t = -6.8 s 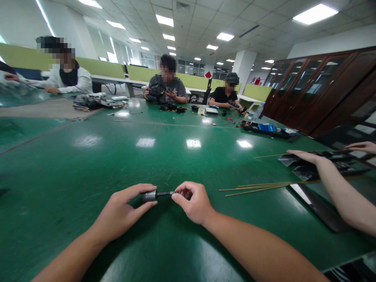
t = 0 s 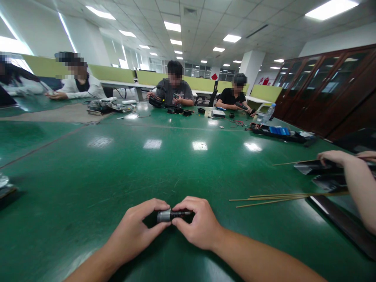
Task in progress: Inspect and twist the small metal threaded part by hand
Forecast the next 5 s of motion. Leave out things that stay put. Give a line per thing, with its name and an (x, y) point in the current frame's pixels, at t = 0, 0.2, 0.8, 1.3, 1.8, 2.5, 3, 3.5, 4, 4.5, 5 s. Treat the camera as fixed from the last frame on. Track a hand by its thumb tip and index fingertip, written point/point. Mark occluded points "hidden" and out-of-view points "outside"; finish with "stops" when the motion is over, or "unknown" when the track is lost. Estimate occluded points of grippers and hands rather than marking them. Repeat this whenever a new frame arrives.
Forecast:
right hand: (175, 221)/(172, 214) (175, 221)/(172, 215) (174, 223)/(173, 219) (173, 223)/(173, 219) (174, 224)/(173, 220) (173, 224)/(175, 220) stops

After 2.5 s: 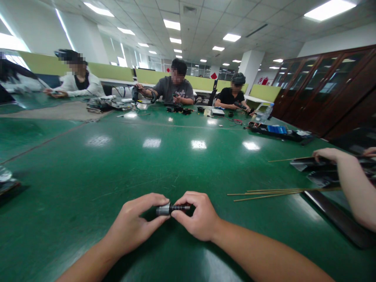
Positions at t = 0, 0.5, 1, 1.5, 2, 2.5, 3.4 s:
right hand: (174, 213)/(176, 210) (175, 212)/(176, 211) (175, 210)/(176, 211) (176, 210)/(177, 210) (177, 210)/(178, 211) (177, 208)/(178, 210) (179, 207)/(180, 210)

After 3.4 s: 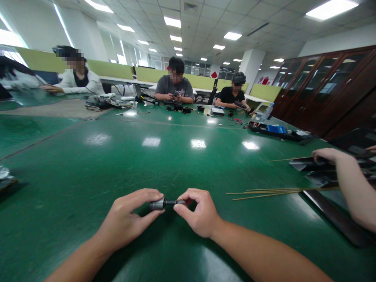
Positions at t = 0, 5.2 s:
right hand: (177, 205)/(178, 208) (172, 239)/(161, 234)

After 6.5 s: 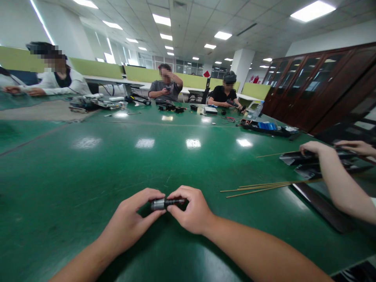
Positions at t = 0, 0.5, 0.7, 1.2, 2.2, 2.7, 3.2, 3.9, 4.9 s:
black and silver threaded metal part: (166, 203) (165, 204) (166, 204) (165, 205) (164, 205) (163, 206) (163, 205) (161, 203) (158, 199)
left hand: (160, 210)/(162, 198) (161, 211)/(163, 198) (160, 211)/(163, 198) (159, 211)/(162, 199) (159, 211)/(162, 200) (159, 211)/(161, 199) (158, 211)/(161, 199) (155, 210)/(159, 197) (152, 208)/(156, 194)

